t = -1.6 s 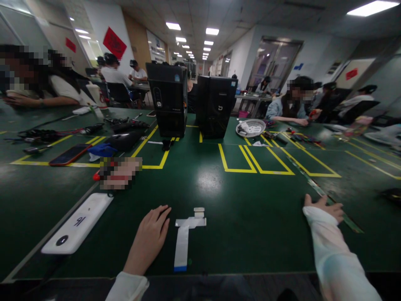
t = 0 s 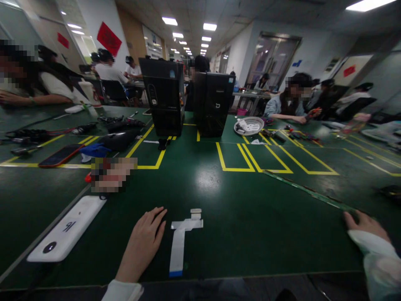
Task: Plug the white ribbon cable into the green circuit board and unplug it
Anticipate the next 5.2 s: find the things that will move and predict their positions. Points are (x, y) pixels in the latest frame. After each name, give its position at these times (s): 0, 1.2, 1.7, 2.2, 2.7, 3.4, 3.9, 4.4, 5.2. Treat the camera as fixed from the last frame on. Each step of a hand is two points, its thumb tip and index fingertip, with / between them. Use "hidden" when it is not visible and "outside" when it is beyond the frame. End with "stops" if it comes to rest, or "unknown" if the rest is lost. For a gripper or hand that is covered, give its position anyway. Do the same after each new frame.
white ribbon cable: (179, 237) (179, 237) (179, 237) (179, 237) (179, 237) (179, 222) (179, 218) stops
long green circuit board: hidden (211, 182) (193, 183) (190, 187) (177, 199) stops
left hand: (165, 223)/(167, 210) (165, 223)/(166, 210) (165, 223)/(166, 210) (165, 223)/(167, 210) (169, 223)/(172, 212) (203, 227)/(203, 212) (202, 225)/(202, 210) (203, 225)/(203, 210) (204, 222)/(203, 209)

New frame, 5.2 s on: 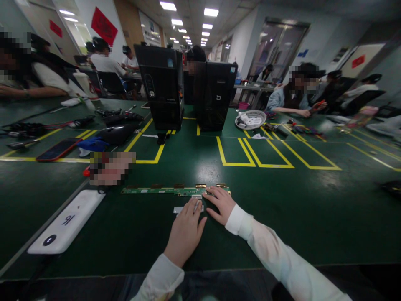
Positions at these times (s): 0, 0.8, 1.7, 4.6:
white ribbon cable: (179, 210) (179, 211) (181, 219) hidden
left hand: (204, 216)/(202, 203) (207, 216)/(202, 202) (159, 218)/(157, 206) (164, 216)/(161, 204)

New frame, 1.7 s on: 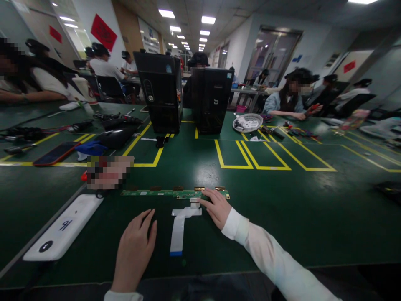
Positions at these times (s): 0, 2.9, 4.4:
white ribbon cable: (180, 222) hidden (196, 219)
long green circuit board: (176, 194) hidden (324, 201)

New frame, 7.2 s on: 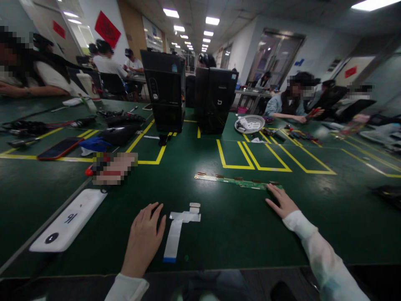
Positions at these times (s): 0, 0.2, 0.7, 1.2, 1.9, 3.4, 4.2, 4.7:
white ribbon cable: (177, 227) (177, 227) (177, 227) (177, 227) (177, 227) (186, 207) stops
long green circuit board: (239, 182) (224, 182) (191, 186) (188, 187) stops
left hand: (165, 217)/(162, 205) (165, 216)/(162, 205) (164, 217)/(162, 205) (164, 217)/(162, 205) (164, 216)/(161, 205) (205, 215)/(204, 202) (204, 213)/(206, 201) (202, 213)/(206, 202)
right hand: (266, 199)/(266, 185) (252, 196)/(251, 183) (218, 201)/(219, 187) (217, 196)/(213, 187) (213, 201)/(210, 191) (210, 208)/(207, 194) stops

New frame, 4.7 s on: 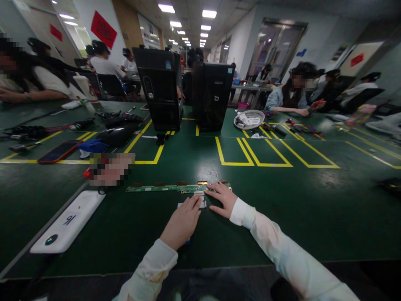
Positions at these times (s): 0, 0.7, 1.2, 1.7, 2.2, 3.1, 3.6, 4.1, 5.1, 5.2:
white ribbon cable: (184, 205) (187, 204) (186, 215) (186, 215) (191, 215) (276, 207) (300, 200) (301, 194) (297, 183) (297, 184)
long green circuit board: (180, 188) (180, 189) (180, 189) (179, 188) (181, 190) (272, 186) (306, 189) (318, 192) (320, 187) (321, 189)
left hand: (200, 211)/(204, 200) (199, 208)/(204, 198) (177, 206)/(182, 195) (163, 216)/(166, 204) stops
right hand: (210, 208)/(205, 192) (211, 207)/(205, 191) (210, 205)/(205, 191) (204, 210)/(198, 196) (207, 210)/(200, 197) (291, 213)/(284, 198) (318, 209)/(313, 199) (319, 206)/(319, 196) (307, 191)/(315, 192) (307, 191)/(317, 192)

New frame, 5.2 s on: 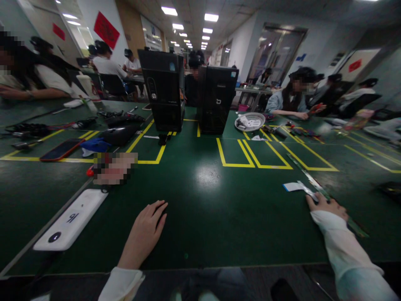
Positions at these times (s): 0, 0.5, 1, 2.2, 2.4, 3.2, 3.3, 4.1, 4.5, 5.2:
white ribbon cable: (297, 186) (291, 186) (230, 179) (179, 223) stops
long green circuit board: (320, 189) (320, 189) (320, 189) (320, 189) (320, 189) (320, 189) (320, 189) (321, 193) (293, 192) (249, 182)
right hand: (307, 194)/(316, 195) (301, 192)/(305, 190) (243, 182)/(239, 176) (198, 216)/(190, 206) (198, 220)/(190, 206) (255, 190)/(251, 183) (263, 190)/(258, 184) (305, 194)/(317, 195) (298, 208)/(299, 197) (266, 197)/(261, 188)

